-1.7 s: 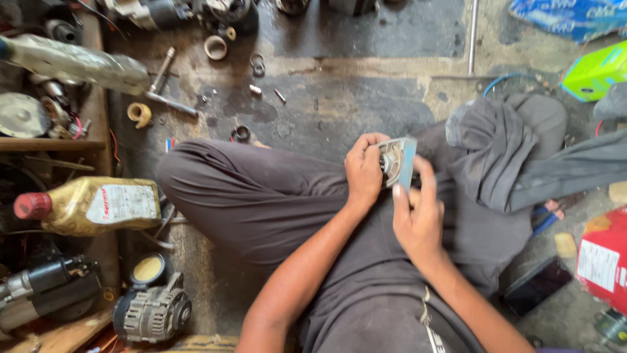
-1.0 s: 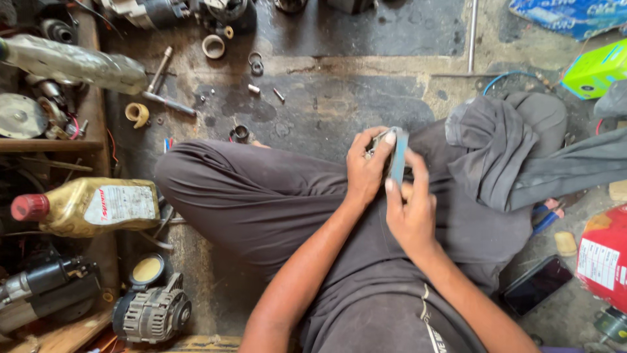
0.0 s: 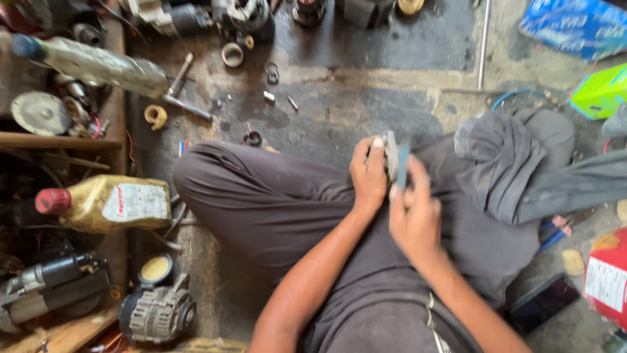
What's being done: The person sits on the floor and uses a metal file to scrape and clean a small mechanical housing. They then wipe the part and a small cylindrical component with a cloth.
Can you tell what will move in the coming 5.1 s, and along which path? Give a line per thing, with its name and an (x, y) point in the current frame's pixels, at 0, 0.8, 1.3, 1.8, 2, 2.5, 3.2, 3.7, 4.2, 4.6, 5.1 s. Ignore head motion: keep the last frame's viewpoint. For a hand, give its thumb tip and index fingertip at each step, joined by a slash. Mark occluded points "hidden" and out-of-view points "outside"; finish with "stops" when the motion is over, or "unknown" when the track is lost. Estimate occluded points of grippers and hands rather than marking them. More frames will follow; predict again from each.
gray metal starter housing: (389, 157) (385, 154) (403, 175) (409, 180) (410, 183) (419, 172) (400, 168) (399, 170) (401, 167) (399, 162) (396, 165)
flat blue metal file: (402, 167) (398, 167) (416, 176) (424, 168) (431, 175) (445, 158) (414, 169) (413, 170) (413, 175) (421, 186) (417, 170)
left hand: (376, 143)/(382, 142) (375, 147)/(377, 146) (394, 165)/(401, 151) (410, 174)/(392, 135) (412, 175)/(385, 127) (429, 197)/(412, 145) (406, 192)/(400, 143) (401, 198)/(391, 123) (407, 194)/(380, 113) (406, 184)/(385, 119) (401, 188)/(394, 134)
right hand: (395, 188)/(411, 157) (396, 191)/(407, 160) (418, 198)/(423, 167) (429, 194)/(426, 163) (435, 190)/(430, 160) (451, 178)/(454, 151) (419, 190)/(422, 164) (415, 190)/(417, 165) (418, 192)/(422, 165) (421, 199)/(433, 175) (418, 191)/(425, 166)

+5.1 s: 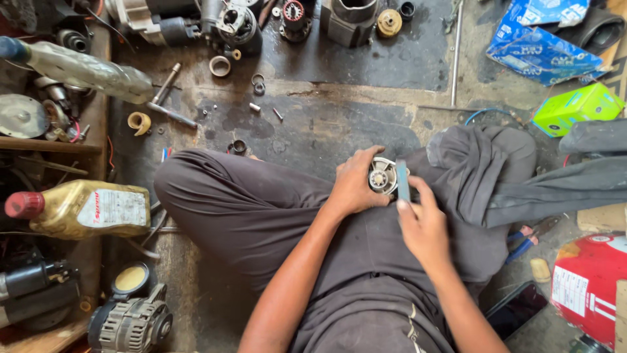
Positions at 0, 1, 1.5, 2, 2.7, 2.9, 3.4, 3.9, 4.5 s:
gray metal starter housing: (383, 176) (348, 128) (368, 170) (334, 159) (344, 159) (342, 158) (343, 158) (346, 162) (353, 160)
flat blue metal file: (403, 181) (419, 177) (426, 171) (407, 180) (350, 175) (355, 171) (353, 171) (356, 174) (361, 183)
left hand: (388, 199)/(381, 147) (342, 144)/(343, 117) (341, 174)/(354, 146) (297, 141)/(317, 124) (317, 137)/(327, 136) (320, 135)/(326, 137) (319, 135)/(325, 137) (320, 136)/(331, 140) (332, 138)/(345, 144)
right hand: (404, 202)/(410, 178) (423, 194)/(434, 173) (431, 191)/(435, 169) (414, 195)/(414, 185) (364, 195)/(354, 174) (361, 194)/(351, 174) (359, 194)/(352, 174) (359, 193)/(350, 173) (374, 194)/(361, 176)

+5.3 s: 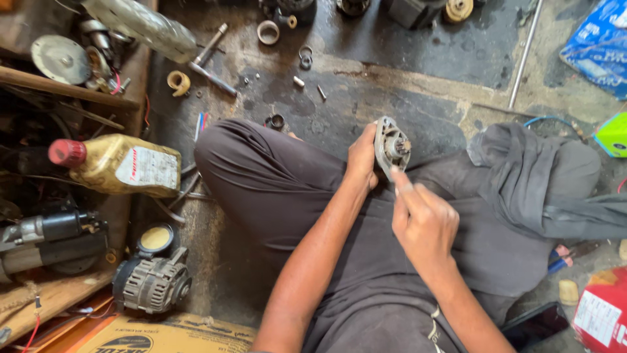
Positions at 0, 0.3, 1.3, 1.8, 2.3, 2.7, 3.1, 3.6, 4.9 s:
gray metal starter housing: (391, 148) (388, 151) (340, 134) (345, 137) (346, 136) (346, 138) (353, 138) (357, 136) (366, 133)
flat blue metal file: (396, 173) (395, 179) (383, 142) (383, 135) (380, 149) (386, 135) (390, 146) (386, 158) (381, 121)
left hand: (375, 124)/(387, 125) (373, 124)/(384, 127) (300, 125)/(335, 113) (310, 128)/(334, 115) (309, 123)/(332, 113) (313, 128)/(335, 116) (319, 124)/(343, 116) (321, 123)/(339, 115) (351, 132)/(374, 135)
right hand: (400, 191)/(394, 168) (402, 192)/(395, 170) (377, 170)/(398, 133) (378, 161)/(397, 127) (379, 167)/(396, 133) (378, 170)/(394, 137) (382, 170)/(402, 136) (379, 192)/(396, 159) (373, 162)/(385, 129)

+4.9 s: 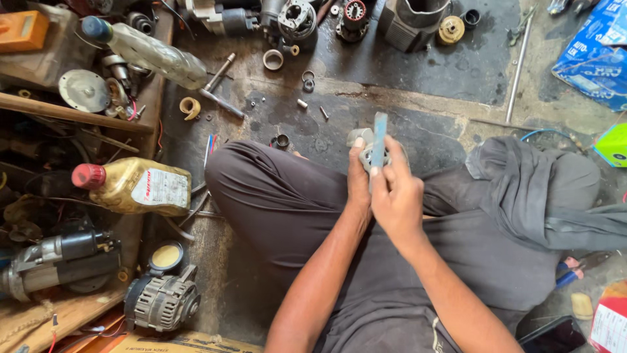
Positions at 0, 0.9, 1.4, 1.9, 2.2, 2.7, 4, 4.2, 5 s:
gray metal starter housing: (367, 152) (371, 151) (372, 156) (381, 158) (381, 158) (384, 163) (391, 167) (388, 164) (393, 168)
flat blue metal file: (379, 141) (384, 140) (393, 188) (405, 194) (403, 183) (403, 168) (408, 171) (406, 186) (405, 185)
left hand: (353, 151)/(375, 153) (361, 149)/(379, 158) (351, 145)/(367, 142) (368, 144)/(377, 143) (375, 144)/(374, 144) (376, 144)/(379, 148) (384, 148)/(374, 140) (374, 141)/(373, 140) (376, 145)/(393, 154)
right hand: (374, 180)/(383, 148) (379, 179)/(390, 148) (399, 208)/(408, 177) (413, 211)/(421, 187) (404, 197)/(409, 175) (404, 193)/(409, 172) (407, 194)/(416, 175) (406, 193)/(412, 175) (412, 194)/(413, 174)

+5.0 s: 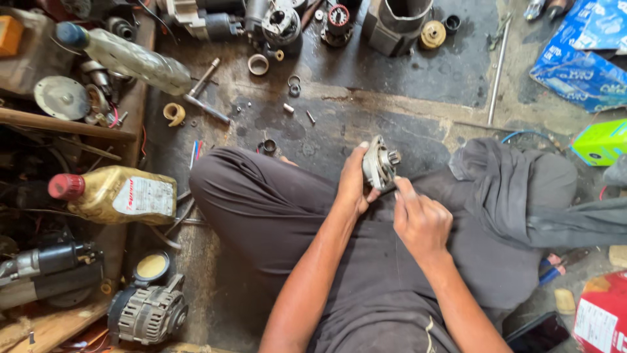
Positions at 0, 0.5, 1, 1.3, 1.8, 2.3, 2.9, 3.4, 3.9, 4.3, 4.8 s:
gray metal starter housing: (379, 164) (382, 163) (374, 167) (386, 173) (393, 181) (391, 172) (383, 171) (372, 166) (385, 174) (394, 179) (397, 180)
flat blue metal file: (392, 180) (398, 176) (432, 198) (403, 197) (400, 197) (399, 187) (398, 189) (387, 187) (402, 192) (404, 192) (397, 188)
left hand: (362, 141)/(380, 150) (370, 142)/(387, 158) (347, 136)/(378, 136) (369, 144)/(395, 141) (388, 157)/(404, 150) (378, 152)/(398, 146) (363, 151)/(388, 143) (350, 154)/(377, 144) (365, 155)/(388, 148) (383, 162)/(397, 158) (387, 163)/(398, 161)
right hand: (399, 189)/(399, 169) (407, 191)/(400, 174) (431, 215)/(440, 201) (417, 207)/(417, 191) (411, 203)/(402, 189) (415, 203)/(412, 188) (408, 199)/(408, 183) (398, 203)/(400, 186) (412, 201)/(407, 187) (420, 203)/(410, 189) (420, 202)/(405, 188)

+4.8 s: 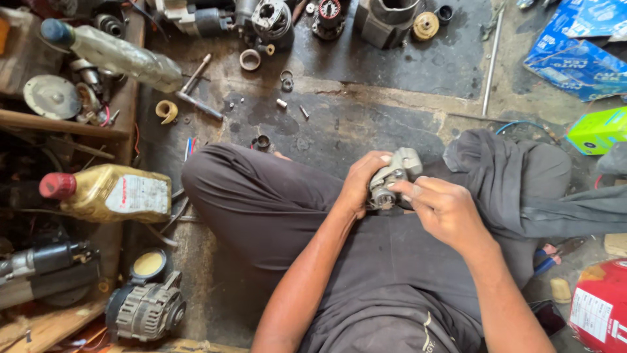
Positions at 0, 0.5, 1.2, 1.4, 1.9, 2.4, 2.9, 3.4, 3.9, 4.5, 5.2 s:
gray metal starter housing: (393, 176) (387, 170) (387, 169) (387, 166) (388, 166) (390, 165) (393, 169) (391, 169) (386, 166) stops
flat blue metal file: (392, 185) (412, 184) (396, 186) (396, 182) (396, 183) (397, 190) (400, 188) (399, 190) (395, 182) (394, 187) (394, 178)
left hand: (383, 160)/(394, 158) (374, 148)/(384, 146) (377, 153)/(385, 146) (375, 153)/(384, 147) (375, 154)/(383, 146) (375, 153)/(382, 145) (379, 154)/(384, 146) (377, 154)/(384, 146) (374, 154)/(382, 143) (366, 154)/(373, 140) (371, 148)/(379, 142)
right hand: (415, 199)/(400, 184) (428, 197)/(420, 179) (416, 208)/(402, 188) (411, 208)/(403, 189) (402, 209)/(398, 191) (398, 211)/(393, 193) (399, 207)/(397, 189) (399, 207)/(397, 189) (400, 203)/(396, 185) stops

